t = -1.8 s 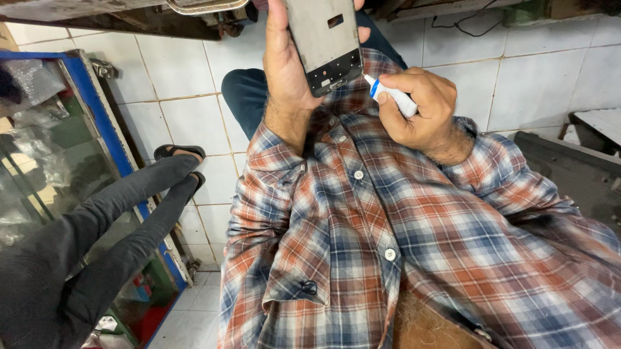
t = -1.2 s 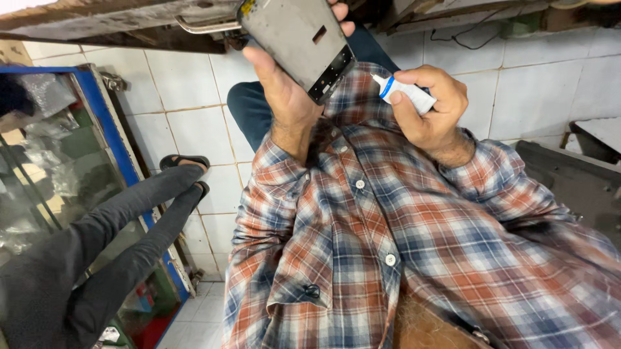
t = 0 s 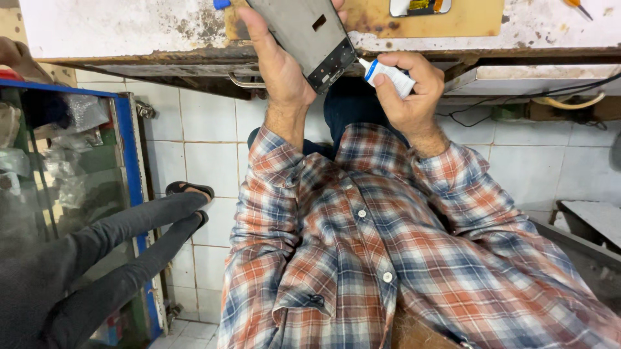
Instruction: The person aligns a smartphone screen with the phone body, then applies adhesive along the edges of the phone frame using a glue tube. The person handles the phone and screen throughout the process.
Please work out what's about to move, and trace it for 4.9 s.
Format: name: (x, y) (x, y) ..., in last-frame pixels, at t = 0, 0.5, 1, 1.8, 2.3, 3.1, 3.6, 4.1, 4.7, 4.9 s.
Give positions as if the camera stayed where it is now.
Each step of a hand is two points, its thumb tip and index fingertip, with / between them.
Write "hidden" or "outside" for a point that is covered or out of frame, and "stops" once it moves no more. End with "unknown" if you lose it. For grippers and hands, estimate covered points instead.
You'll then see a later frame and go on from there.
gray and black phone frame: (301, 27) (300, 30) (301, 32) (302, 31) (303, 32) (296, 50) (310, 17) stops
white and blue glue tube: (390, 77) (386, 76) (386, 77) (385, 79) (383, 80) (419, 92) (382, 89) (374, 73) (368, 72) (367, 73)
left hand: (245, 23)/outside (251, 26)/outside (250, 25)/(300, 1) (251, 25)/outside (256, 28)/(300, 2) (231, 36)/(304, 19) outside unknown
right hand: (378, 71)/(385, 57) (375, 73)/(380, 59) (375, 73)/(381, 59) (375, 74)/(381, 60) (372, 77)/(377, 63) (415, 92)/(426, 72) (371, 86)/(375, 74) (360, 70)/(364, 57) (355, 70)/(359, 57) (354, 70)/(359, 58)

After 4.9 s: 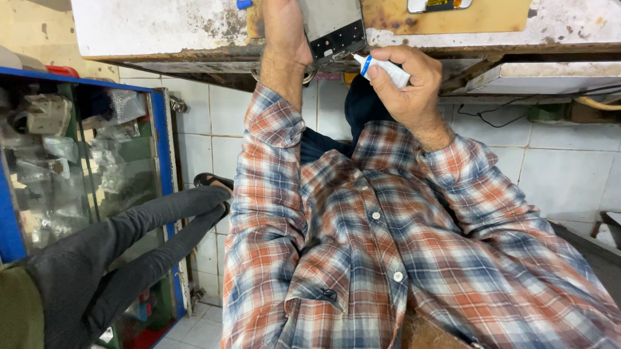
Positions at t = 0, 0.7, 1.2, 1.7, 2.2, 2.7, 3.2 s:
white and blue glue tube: (384, 71) (386, 70) (388, 68) (392, 68) (392, 67) (397, 64) (406, 63)
right hand: (371, 68)/(376, 55) (371, 66)/(375, 54) (374, 62)/(376, 52) (378, 61)/(382, 51) (380, 60)/(383, 50) (384, 56)/(388, 45) (394, 55)/(399, 42)

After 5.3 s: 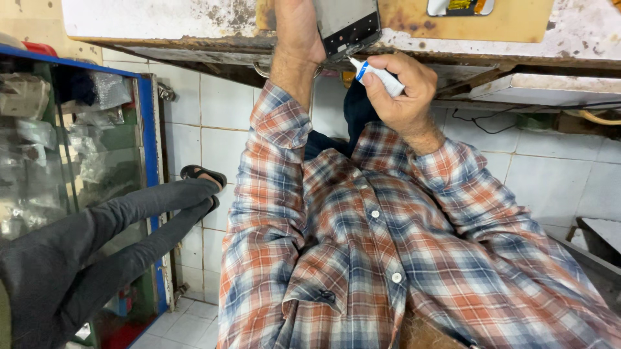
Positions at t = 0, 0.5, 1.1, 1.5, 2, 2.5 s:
gray and black phone frame: (344, 10) (338, 2) outside (270, 34) (242, 123) (257, 120)
white and blue glue tube: (379, 78) (385, 76) (395, 73) (390, 92) (341, 120) (351, 104)
left hand: outside outside outside (190, 45)/outside (187, 159)/(205, 94) (191, 153)/(219, 87)
right hand: (366, 73)/(373, 59) (372, 71)/(378, 58) (384, 68)/(389, 54) (387, 91)/(398, 64) (353, 108)/(335, 95) (354, 95)/(353, 79)

